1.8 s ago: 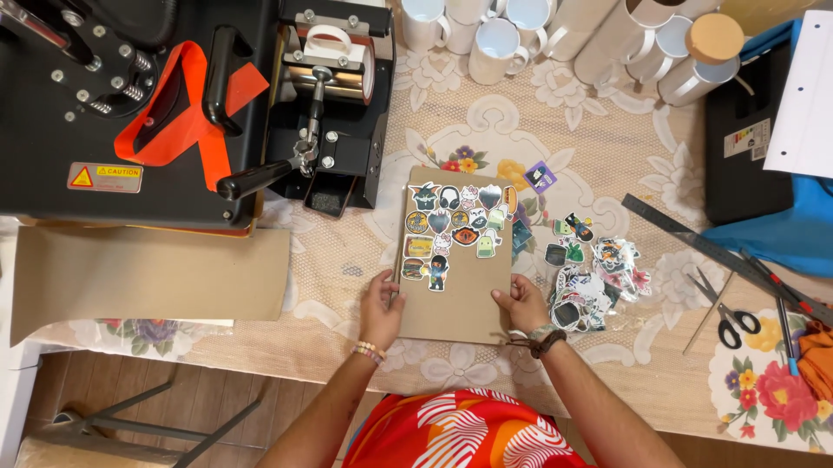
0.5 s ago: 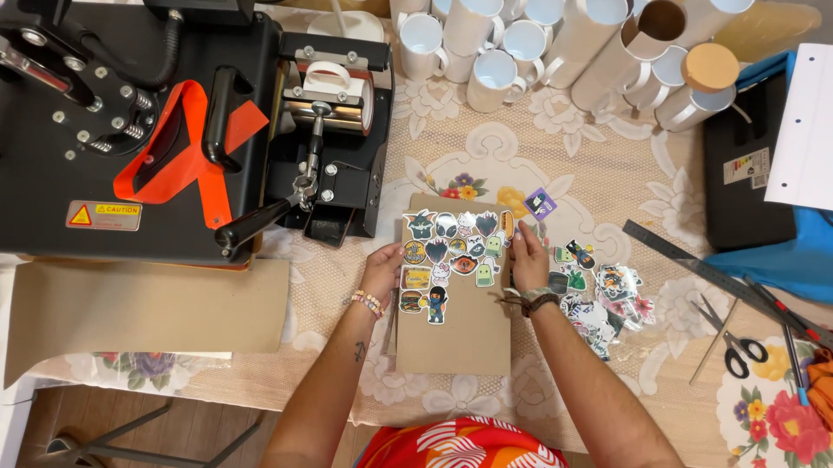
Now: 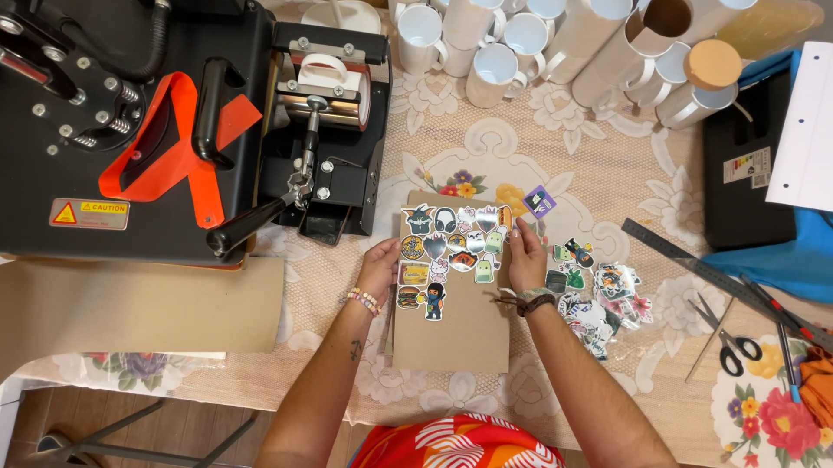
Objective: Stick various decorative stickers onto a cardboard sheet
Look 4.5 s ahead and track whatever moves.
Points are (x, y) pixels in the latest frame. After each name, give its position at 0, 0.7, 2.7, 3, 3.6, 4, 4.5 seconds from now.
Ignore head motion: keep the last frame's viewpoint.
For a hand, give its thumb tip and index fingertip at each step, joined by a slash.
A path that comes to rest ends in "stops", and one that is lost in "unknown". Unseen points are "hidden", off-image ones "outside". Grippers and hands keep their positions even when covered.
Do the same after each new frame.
purple square sticker: (539, 200) (539, 200) (540, 206) (544, 205) (476, 263) stops
left hand: (400, 243)/(408, 239) (404, 240)/(391, 226) unknown
right hand: (517, 230)/(520, 215) (524, 241)/(525, 234) (538, 215)/(555, 202) (544, 210)/(555, 205) (504, 256)/(509, 244) (493, 268)/(513, 253) (486, 335)/(501, 310)

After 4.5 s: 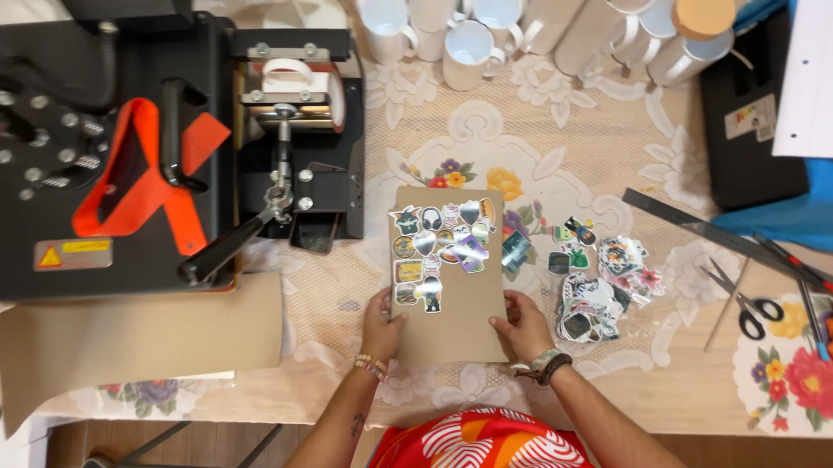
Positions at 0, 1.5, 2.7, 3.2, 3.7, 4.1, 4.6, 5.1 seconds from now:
roll of packing tape: hidden hidden outside outside (546, 365) (497, 359) (469, 393) (469, 382)
left hand: (407, 315)/(392, 290) (420, 362)/(395, 302) (532, 284)/(569, 276) (602, 329)/(598, 308) (484, 323)/(520, 305) (469, 346)/(477, 324) (438, 375)/(473, 365) (455, 361)/(473, 334)
right hand: (490, 323)/(502, 295) (473, 362)/(496, 295) outside outside (587, 428)/(579, 407) (505, 419)/(498, 383) (474, 427)/(473, 399) (475, 430)/(476, 409)

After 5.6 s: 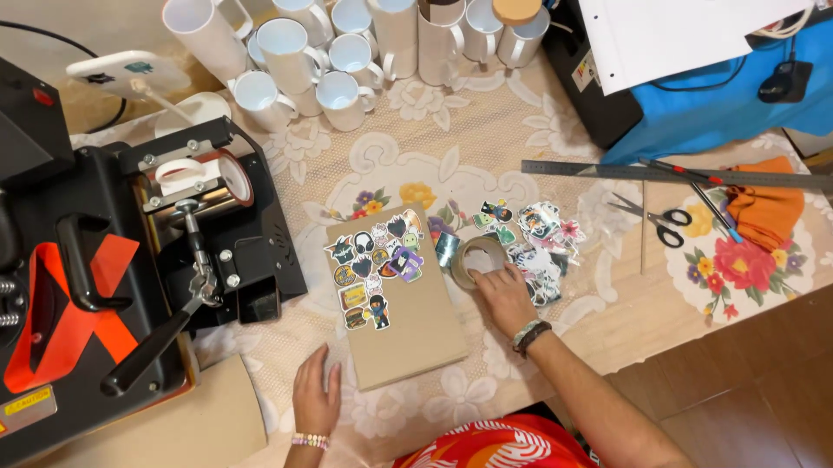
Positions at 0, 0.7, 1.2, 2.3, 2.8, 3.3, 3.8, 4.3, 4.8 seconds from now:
right hand: (488, 288)/(469, 272) (480, 286)/(480, 269) (480, 288)/(481, 272) (478, 289)/(483, 270) (477, 288)/(482, 268) (476, 290)/(483, 269) (474, 290)/(481, 269) (474, 295)/(482, 273) (466, 313)/(474, 283)

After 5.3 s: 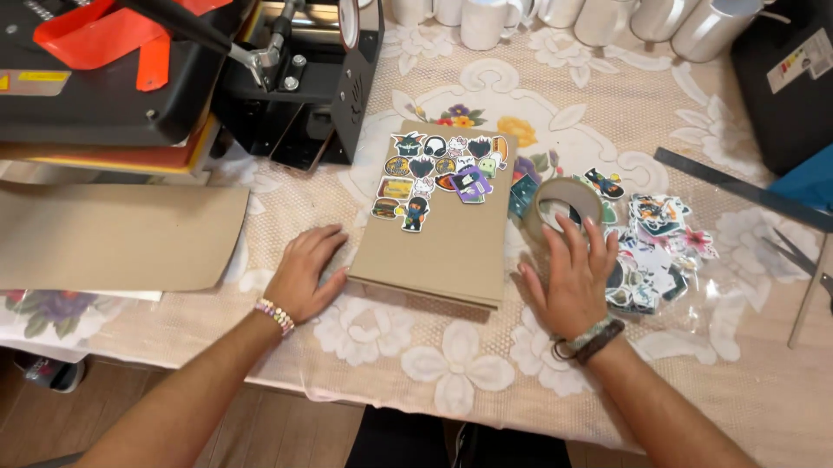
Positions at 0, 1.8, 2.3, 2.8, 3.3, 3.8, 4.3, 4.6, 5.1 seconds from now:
roll of packing tape: (564, 212) (585, 244) (585, 244) (585, 244) (578, 217) (576, 210) (596, 213) (563, 235) (555, 221)

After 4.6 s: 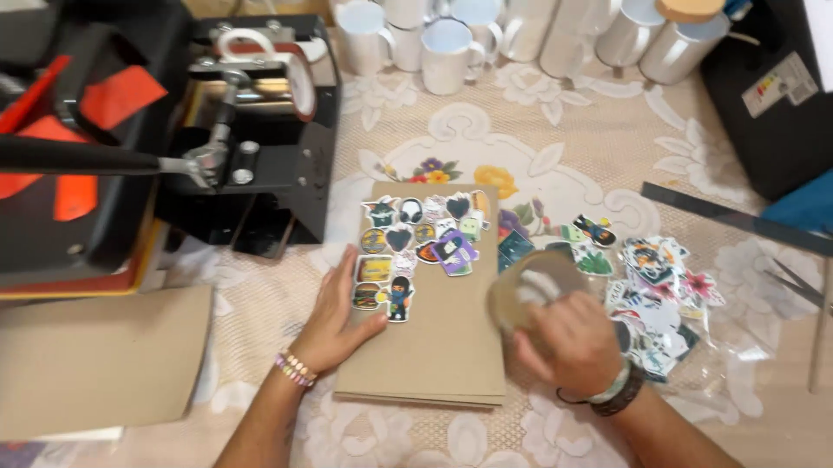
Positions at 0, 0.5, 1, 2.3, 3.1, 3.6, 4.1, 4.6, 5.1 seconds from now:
cardboard sheet with stickers: (424, 290) (424, 290) (424, 290) (424, 290) (424, 290) (426, 294) (399, 333) (414, 364) (421, 348)
roll of packing tape: (539, 292) (527, 283) (585, 231) (604, 181) stops
clear bag of stickers: (659, 307) (659, 307) (659, 307) (605, 324) (608, 322) (647, 281) stops
hot dog and green character sticker pair: (475, 217) (475, 217) (475, 217) (475, 217) (475, 217) (475, 217) (475, 217) (475, 217) (466, 259)
left hand: (383, 320)/(351, 255) (384, 322)/(357, 255) (384, 322)/(360, 257) (514, 348)/(497, 273) (362, 326)/(338, 294) (366, 352)/(348, 296) (334, 412)/(325, 344) (346, 439)/(339, 364) (357, 426)/(334, 372)
right hand: (516, 330)/(527, 312) (508, 317)/(514, 299) (572, 252)/(577, 253) (547, 295)/(547, 290) (608, 294)/(599, 277) (496, 341)/(502, 294) (479, 309)/(473, 294) (463, 273)/(462, 245) (485, 251)/(482, 239)

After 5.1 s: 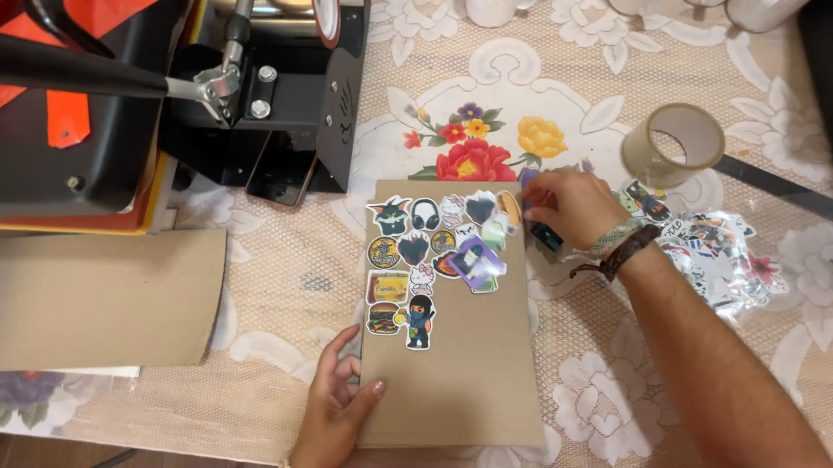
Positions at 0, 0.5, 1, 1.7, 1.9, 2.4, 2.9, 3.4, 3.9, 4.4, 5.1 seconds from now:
purple square sticker: (476, 263) (476, 263) (476, 263) (476, 263) (476, 263) (476, 263) (476, 263) (467, 268) (529, 83) (507, 78) (507, 78)
hot dog and green character sticker pair: (502, 221) (503, 229) (498, 221) (476, 204) (467, 189) (439, 103) (427, 88) stops
green character sticker: (484, 283) (484, 283) (484, 283) (484, 283) (484, 283) (484, 283) (484, 283) (484, 283) (484, 283) (484, 283) (431, 101)
left hand: (381, 386)/(357, 329) (391, 251)/(384, 221) (503, 206)/(504, 186) (464, 199)/(465, 189) (457, 187)/(459, 173) (398, 154)/(394, 126) (400, 155)/(402, 131) (407, 158)/(408, 135) stops
right hand: (528, 215)/(526, 201) (517, 236)/(518, 209) (501, 224)/(510, 187) (486, 223)/(491, 183) (470, 208)/(477, 170) (438, 105)/(438, 93) (455, 159)/(465, 134) (484, 272)/(495, 259) (538, 87)/(540, 64) (497, 244)/(493, 214) (450, 105)/(458, 81)

